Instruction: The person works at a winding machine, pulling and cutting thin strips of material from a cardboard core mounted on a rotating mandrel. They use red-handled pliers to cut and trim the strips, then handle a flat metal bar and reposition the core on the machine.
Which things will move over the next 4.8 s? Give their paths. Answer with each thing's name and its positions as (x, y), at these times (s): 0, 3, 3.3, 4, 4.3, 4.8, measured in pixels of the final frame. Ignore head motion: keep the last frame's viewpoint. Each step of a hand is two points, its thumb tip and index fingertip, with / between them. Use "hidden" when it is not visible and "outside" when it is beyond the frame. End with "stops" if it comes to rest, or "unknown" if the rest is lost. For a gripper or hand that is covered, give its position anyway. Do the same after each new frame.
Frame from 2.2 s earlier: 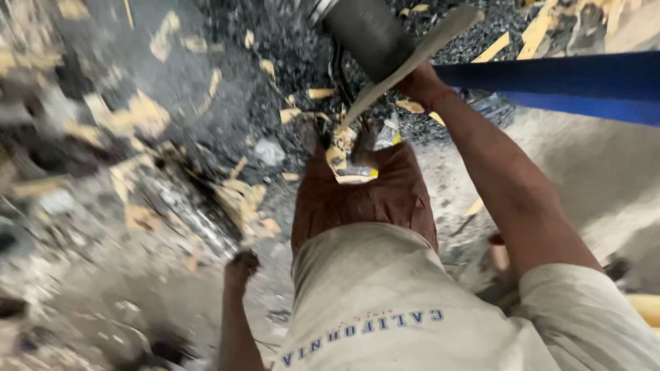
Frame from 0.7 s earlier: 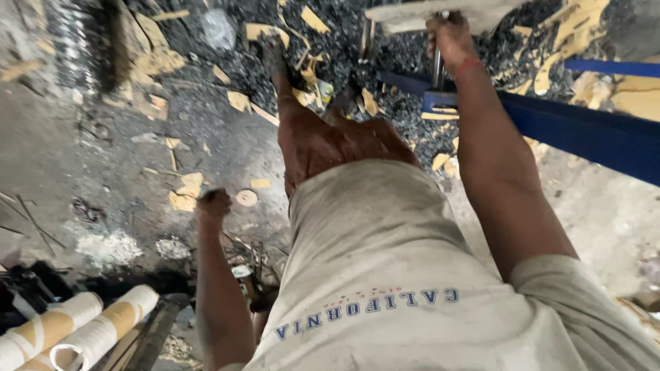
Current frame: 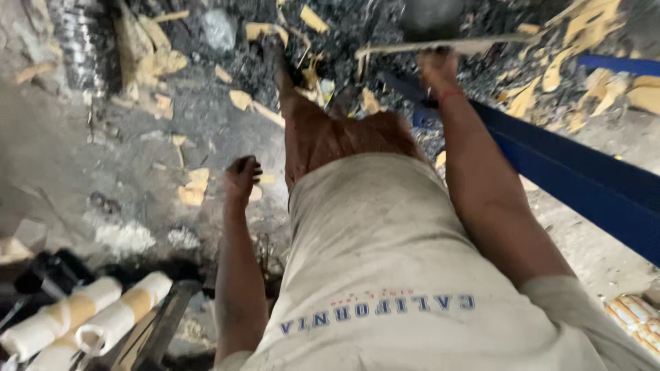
right hand: (421, 34)/(422, 40) outside outside unknown

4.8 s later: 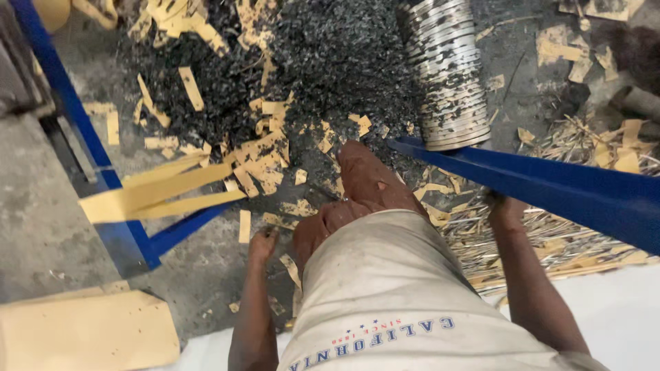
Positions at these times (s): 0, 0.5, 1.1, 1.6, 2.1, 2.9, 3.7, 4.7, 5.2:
roller wound with silver metal strip: (450, 72) (450, 72) (447, 58) (456, 41) (451, 42) (449, 13) (441, 15) (457, 35) (462, 31)
left hand: (281, 223)/(275, 222) (312, 135)/(305, 128) (395, 38)/(396, 71) (390, 51)/(404, 66) (355, 23)/(357, 43) outside outside outside outside
right hand: (520, 170)/(505, 176) (388, 124)/(389, 122) (467, 44)/(457, 66) (432, 52)/(460, 51) (486, 40)/(482, 50) (459, 19)/(461, 24) (461, 23)/(464, 25) (455, 16)/(457, 23) (397, 47)/(422, 32)

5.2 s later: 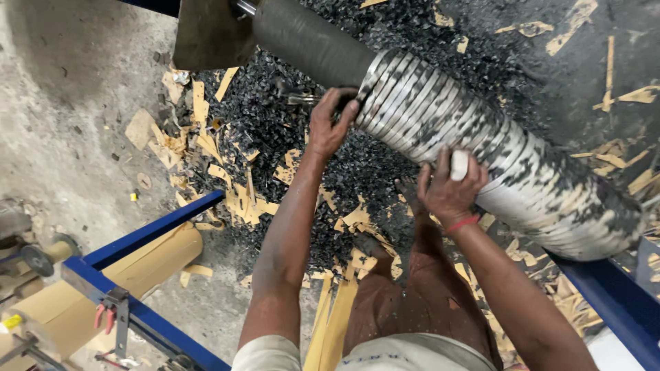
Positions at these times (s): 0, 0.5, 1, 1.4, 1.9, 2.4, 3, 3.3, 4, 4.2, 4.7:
roller wound with silver metal strip: (495, 160) (486, 166) (496, 153) (491, 162) (502, 169) (499, 174) stops
long silver metal strip end: (307, 99) (299, 107) (347, 123) (363, 96) hidden hidden (377, 109) (382, 88) (238, 326) (232, 348) (204, 337)
left hand: (358, 101)/(356, 90) (364, 110)/(356, 86) (351, 134)/(340, 133) (358, 106)/(363, 116) (354, 109)/(348, 105) (385, 117)/(362, 110) (383, 99)/(386, 125) (383, 93)/(390, 116) outside outside outside
right hand: (425, 167)/(442, 146) (436, 163)/(443, 145) (397, 172)/(401, 154) (397, 200)/(392, 183) (350, 91)/(362, 68) unknown

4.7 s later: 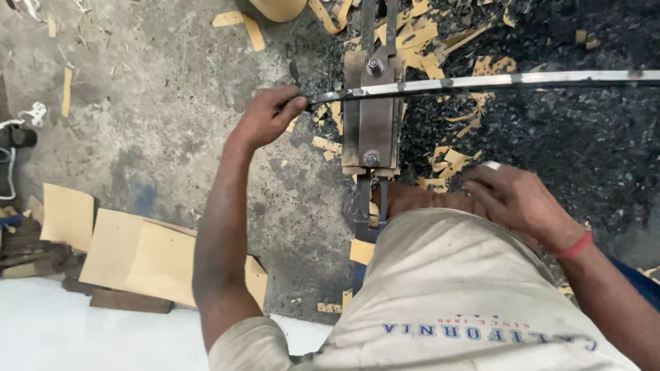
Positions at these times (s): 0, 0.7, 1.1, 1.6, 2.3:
long silver metal strip end: (474, 82) (502, 76) (536, 72) (524, 74) (545, 77)
left hand: (306, 103)/(296, 109) (304, 102)/(296, 103) (279, 101)/(276, 103) (282, 105)/(278, 101) (382, 152)/(360, 137)
right hand: (481, 184)/(479, 175) (516, 89)/(525, 79) outside outside (645, 162)/(657, 154)

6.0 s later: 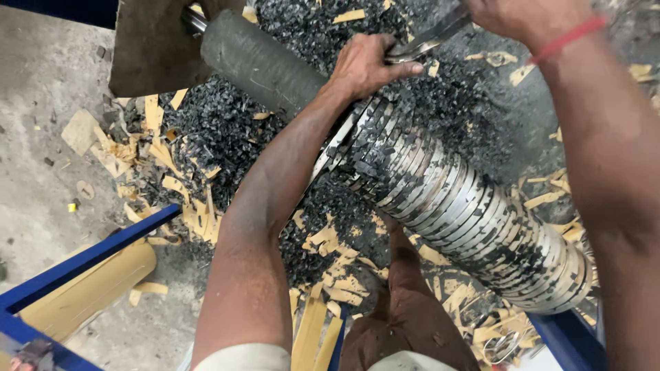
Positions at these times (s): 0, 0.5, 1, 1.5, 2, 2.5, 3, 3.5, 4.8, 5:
long silver metal strip end: (345, 134) (325, 151) (197, 345) (227, 305) (271, 257) stops
red-handled pliers: (23, 363) (23, 363) (23, 363) (23, 363) (23, 363) hidden hidden hidden (45, 299) (60, 288)
left hand: (426, 72)/(398, 60) (386, 74)/(360, 40) (369, 72)/(360, 53) (373, 64)/(372, 38) (421, 243)/(426, 205) outside outside outside outside outside
right hand: (475, 6)/(495, 20) (514, 20)/(494, 3) unknown

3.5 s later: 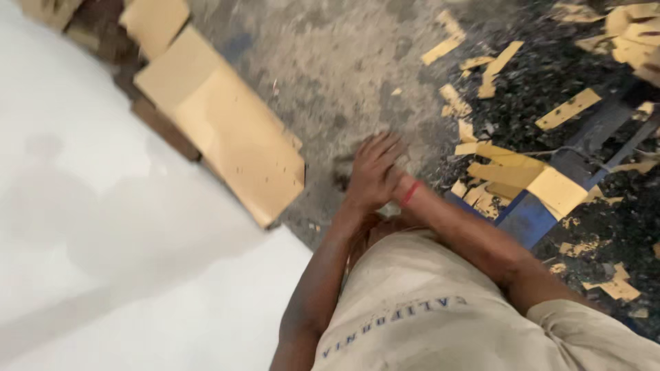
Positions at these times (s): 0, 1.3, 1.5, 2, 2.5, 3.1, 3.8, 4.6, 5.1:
long silver metal strip end: (653, 161) (653, 161) (653, 161) (653, 161) (653, 161) (653, 161) (616, 143) (651, 142) outside
red-handled pliers: hidden outside outside outside outside (439, 66) (431, 60) (544, 22) outside
left hand: (390, 166)/(392, 142) outside outside outside outside (571, 40)/(595, 45) (573, 46)/(590, 45) outside outside
right hand: (381, 123)/(367, 115) outside outside outside outside (436, 51)/(443, 59) (428, 42)/(432, 56) (549, 5)/(578, 30) outside

